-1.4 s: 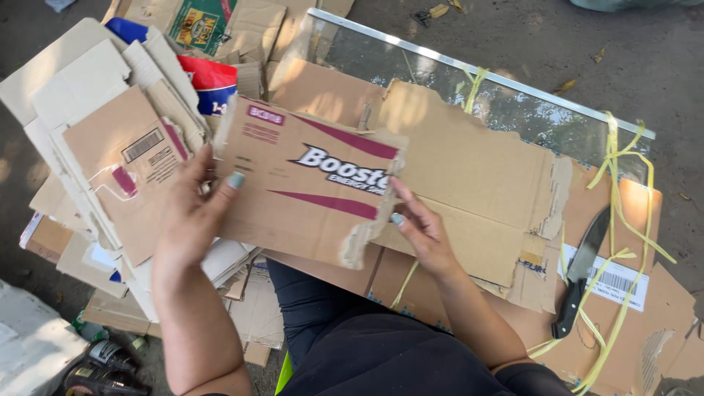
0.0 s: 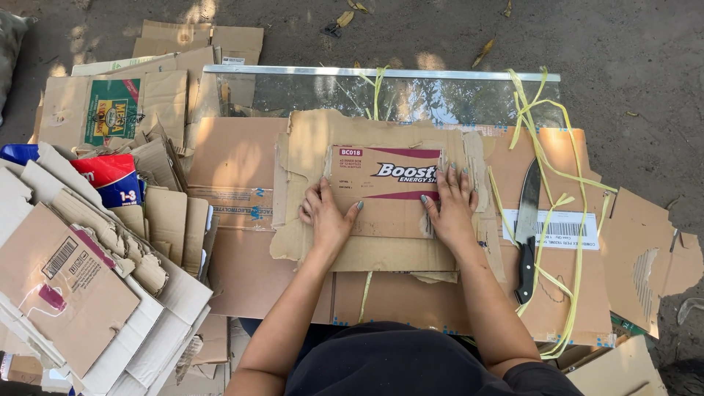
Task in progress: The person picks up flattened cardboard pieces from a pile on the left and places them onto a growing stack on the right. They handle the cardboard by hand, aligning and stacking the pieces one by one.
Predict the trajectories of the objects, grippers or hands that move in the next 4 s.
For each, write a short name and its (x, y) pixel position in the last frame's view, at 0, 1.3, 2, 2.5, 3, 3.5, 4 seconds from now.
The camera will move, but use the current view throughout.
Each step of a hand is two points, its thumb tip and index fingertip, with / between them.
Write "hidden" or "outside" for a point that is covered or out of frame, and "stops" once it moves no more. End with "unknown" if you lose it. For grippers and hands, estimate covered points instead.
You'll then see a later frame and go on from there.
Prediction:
brown cardboard piece with barcode: (60, 286) (60, 286) (60, 286) (60, 286) (87, 272) (93, 262) (85, 266)
left hand: (361, 205)/(324, 178) (317, 236)/(315, 237) (150, 338)/(147, 327) (17, 316)/(2, 304) (26, 236)/(10, 235) (29, 230)/(15, 230) (30, 242)/(15, 240)
right hand: (423, 197)/(439, 172) (365, 213)/(363, 186) (238, 296)/(216, 277) (167, 374)/(135, 356) (160, 369)/(109, 351) (154, 360)/(110, 330) (149, 347)/(114, 302)

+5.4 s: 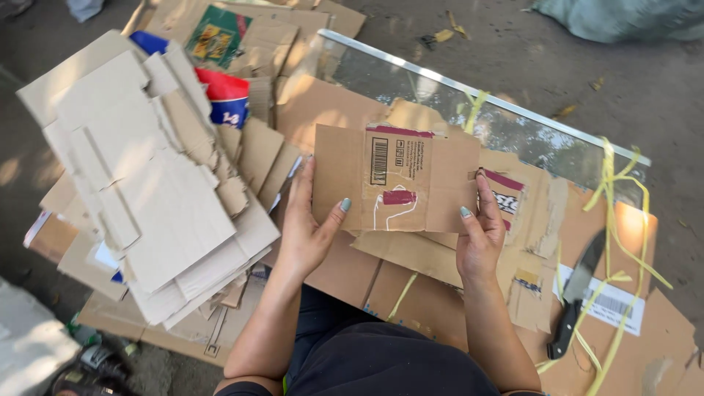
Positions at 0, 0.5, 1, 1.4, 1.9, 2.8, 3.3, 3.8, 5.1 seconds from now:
brown cardboard piece with barcode: (396, 179) (479, 197) (476, 190) (471, 190) (470, 195) (443, 194) stops
long pale torn cardboard sheet: (141, 171) (141, 171) (141, 171) (141, 171) (141, 171) (141, 171) (141, 171) (167, 169) (183, 157)
left hand: (348, 204)/(313, 157) (425, 201)/(409, 160) (431, 202)/(413, 159) (431, 205)/(411, 163) (430, 208)/(410, 167) (368, 245)/(369, 212) (196, 210)/(184, 180) (121, 86)/(98, 74) (113, 90)/(93, 93)
right hand: (462, 214)/(484, 180) (522, 234)/(546, 211) (514, 225)/(532, 201) (506, 225)/(517, 204) (501, 227)/(513, 207) (401, 230)/(391, 216) (285, 281)/(265, 266) (249, 287)/(215, 247) (262, 244)/(251, 197)

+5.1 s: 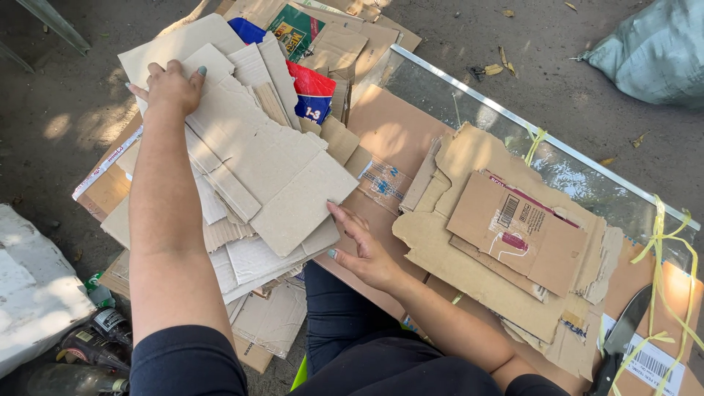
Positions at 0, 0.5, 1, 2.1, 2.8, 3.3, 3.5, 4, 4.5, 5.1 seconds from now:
long pale torn cardboard sheet: (253, 148) (288, 152) (287, 151) (297, 109) (368, 106) (471, 117) (544, 156) (653, 243) (531, 225) (506, 224)
left hand: (200, 70)/(178, 70) (206, 87)/(188, 79) (187, 85)/(178, 72) (141, 0)/(134, 1) (195, 10)/(186, 10) unknown
right hand: (333, 255)/(330, 205) (370, 224)/(402, 178) (370, 229)/(399, 187) (413, 218)/(445, 178) (474, 215)/(512, 181) (572, 238)/(620, 210) (625, 270)/(675, 246) outside (617, 307)/(647, 283) (578, 286)/(599, 269)

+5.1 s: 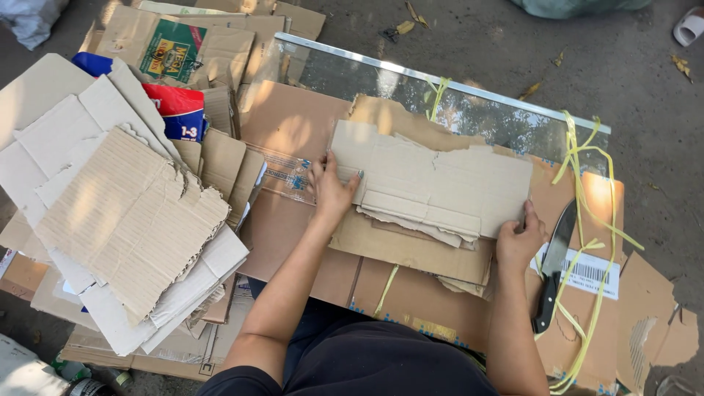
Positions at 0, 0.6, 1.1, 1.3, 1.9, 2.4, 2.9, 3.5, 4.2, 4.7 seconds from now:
tan ribbed torn cardboard piece: (132, 218) (132, 218) (132, 218) (132, 218) (132, 218) (132, 218) (127, 239) (145, 240) (158, 245) (176, 239)
left hand: (358, 176)/(331, 152) (360, 178)/(339, 162) (311, 223)/(303, 200) (293, 256)/(292, 228) (144, 277)/(135, 251) (89, 242)/(70, 225) (69, 209)/(55, 213) (71, 240)/(67, 239) (92, 282)/(66, 261) (105, 279)/(75, 253)
right hand: (514, 222)/(528, 200) (505, 226)/(508, 205) (474, 224)/(475, 194) (404, 222)/(390, 201) (255, 283)/(231, 277) (214, 307)/(184, 292) (217, 306)/(185, 277) (208, 299)/(213, 231) (245, 282)/(258, 215) (271, 274)/(288, 207)

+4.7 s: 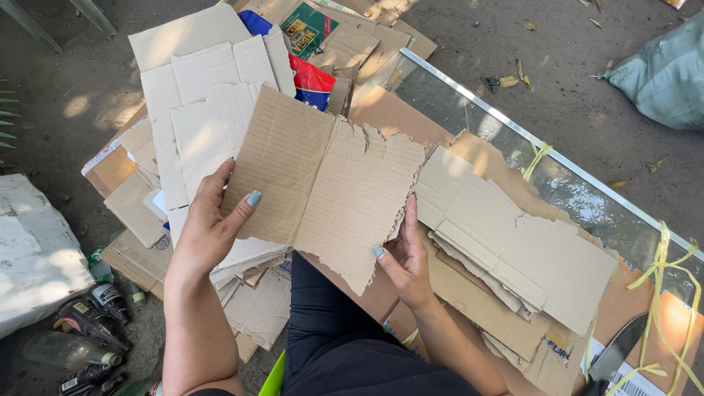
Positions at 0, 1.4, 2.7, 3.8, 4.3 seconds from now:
tan ribbed torn cardboard piece: (324, 185) (467, 215) (481, 237) (509, 243) (509, 243)
left hand: (258, 194)/(233, 164) (431, 208)/(413, 171) (460, 231)/(448, 201) (413, 254)/(418, 230) (272, 178)/(274, 149)
right hand: (377, 249)/(415, 195) (520, 277)/(562, 244) (529, 280)/(543, 257) (444, 253)/(452, 226) (335, 247)/(324, 215)

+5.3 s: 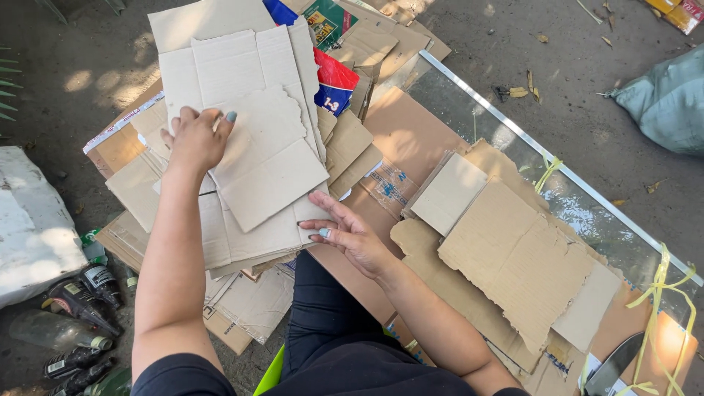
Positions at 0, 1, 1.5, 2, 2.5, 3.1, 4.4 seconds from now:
small pale torn cardboard piece: (264, 157) (301, 178) (313, 195) (377, 190) (507, 232) (519, 251) (518, 251)
left hand: (232, 116)/(220, 117) (253, 166)/(235, 162) (262, 185)/(240, 175) (329, 192)/(299, 159) (460, 236)/(439, 189) (478, 251)/(462, 210) (479, 258)/(468, 215)
right hand: (324, 234)/(318, 192) (349, 236)/(364, 186) (365, 256)/(384, 202) (421, 266)/(447, 215) (528, 294)/(564, 269) (540, 299)/(573, 285) (533, 301)/(549, 287)

